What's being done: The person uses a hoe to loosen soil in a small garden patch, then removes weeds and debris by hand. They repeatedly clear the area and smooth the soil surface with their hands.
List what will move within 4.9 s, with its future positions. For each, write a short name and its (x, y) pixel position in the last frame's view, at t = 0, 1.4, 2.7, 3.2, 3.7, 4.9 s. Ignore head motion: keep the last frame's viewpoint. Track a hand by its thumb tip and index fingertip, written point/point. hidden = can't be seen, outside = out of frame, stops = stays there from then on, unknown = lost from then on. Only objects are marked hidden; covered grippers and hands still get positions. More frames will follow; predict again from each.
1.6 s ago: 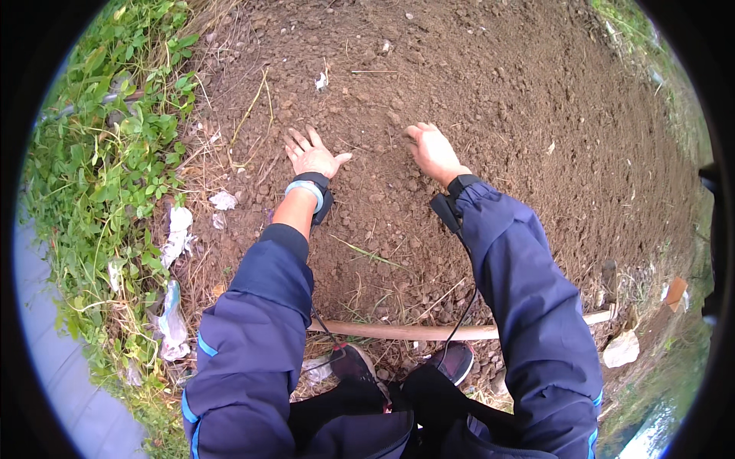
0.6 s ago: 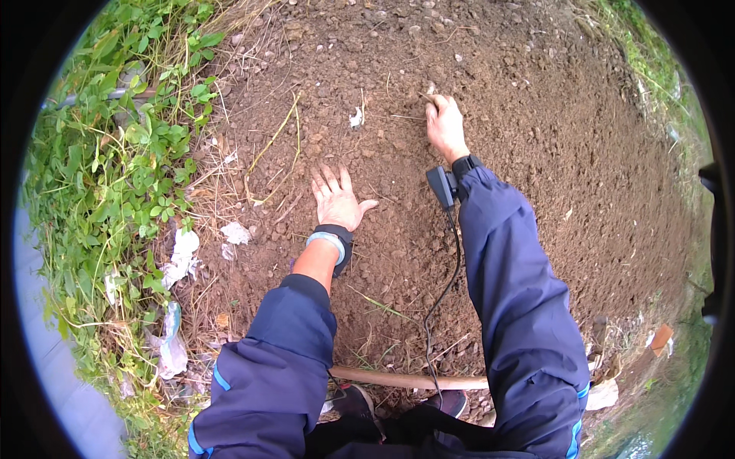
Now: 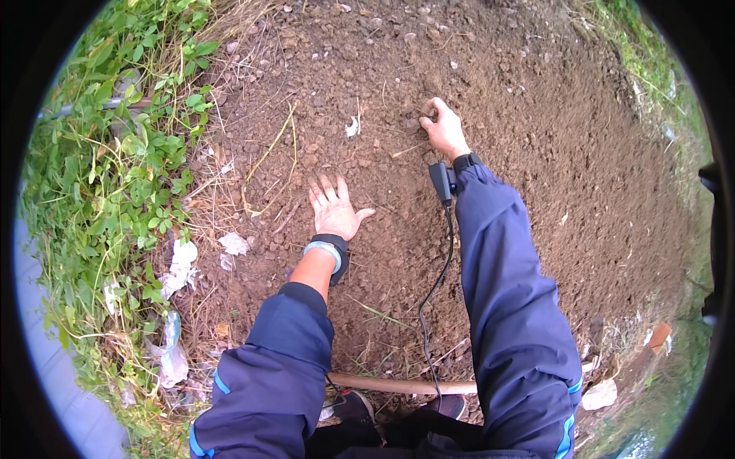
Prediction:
wooden-handled hoe: (457, 388) (457, 388) (457, 388) (457, 388) (482, 370) (608, 454)
handful of small stones and clods: (431, 112) (425, 217) hidden hidden hidden hidden
left hand: (372, 208)/(335, 172) (371, 206)/(337, 169) (494, 290)/(498, 256) (439, 332)/(437, 325) (424, 314)/(418, 315) unknown
right hand: (424, 121)/(425, 108) (425, 203)/(416, 203) (515, 292)/(477, 262) (529, 341)/(528, 344) (490, 356)/(475, 365) (575, 409)/(556, 414)

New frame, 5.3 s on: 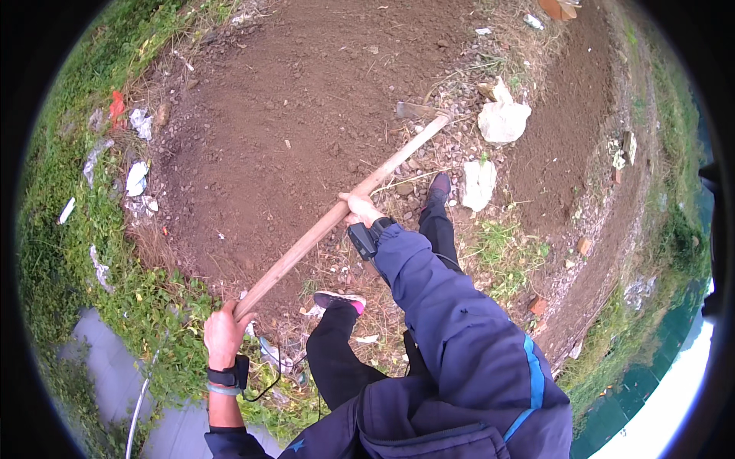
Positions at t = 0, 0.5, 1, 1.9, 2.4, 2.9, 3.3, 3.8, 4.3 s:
wooden-handled hoe: (354, 195) (417, 149) (451, 101) (442, 101) (438, 119) stops
left hand: (253, 317)/(237, 310) (301, 338)/(282, 341) (345, 210)/(328, 208) (373, 154)/(367, 146) (371, 175)/(369, 172) (338, 137)/(333, 137) (359, 127)/(355, 128) (399, 136)/(395, 132) (410, 136)/(401, 139)
right hand: (339, 192)/(341, 199) (389, 167)/(389, 175) (450, 97)/(447, 101) (460, 82)/(463, 92) (402, 90)/(400, 88) (395, 95)/(392, 91) (401, 117)/(395, 114) (412, 104)/(415, 102) (413, 115)/(408, 116)

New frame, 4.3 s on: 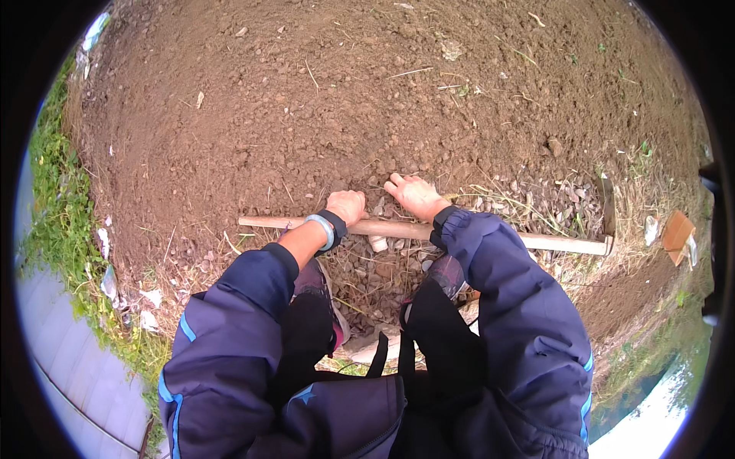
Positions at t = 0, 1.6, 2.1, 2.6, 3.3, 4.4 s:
handful of small stones and clods: hidden (403, 214) (378, 282) hidden hidden hidden
left hand: (367, 218)/(356, 208) (312, 100)/(310, 91) (306, 108)/(303, 105) (306, 123)/(307, 117) (383, 183)/(384, 172) (243, 53)/(249, 23)
right hand: (402, 196)/(394, 189) (393, 218)/(396, 225) (375, 296)/(373, 282) (416, 169)/(411, 180) (396, 209)/(385, 214) (368, 126)/(359, 81)

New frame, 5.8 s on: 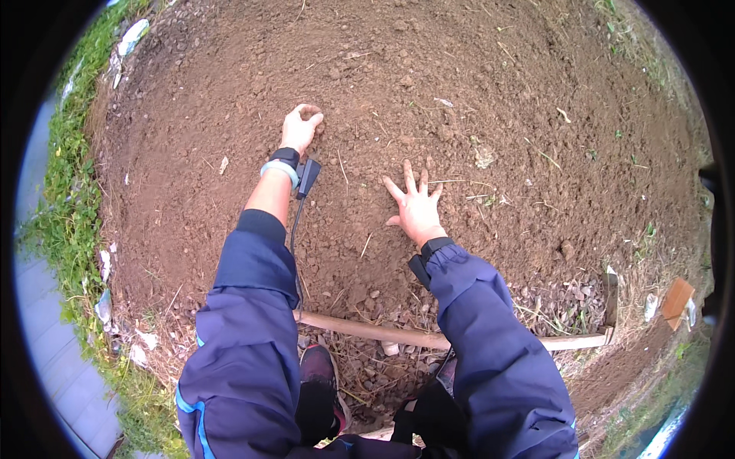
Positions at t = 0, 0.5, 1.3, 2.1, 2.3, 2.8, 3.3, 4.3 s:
handful of brown soil clods: (308, 115) (292, 148) (348, 211) (358, 173) (351, 181) (376, 177) (376, 282) hidden
left hand: (317, 117)/(312, 111) (306, 141)/(304, 145) (358, 190)/(362, 190) (369, 171)/(359, 160) (351, 159)/(361, 166) (387, 182)/(378, 177) (392, 270)/(392, 277) (298, 290)/(283, 267)
right hand: (391, 224)/(386, 177) (400, 236)/(384, 218) (440, 204)/(441, 200) (406, 206)/(406, 189) (404, 204)/(406, 189) (437, 198)/(438, 193) (414, 211)/(415, 202) (400, 372)/(390, 354)

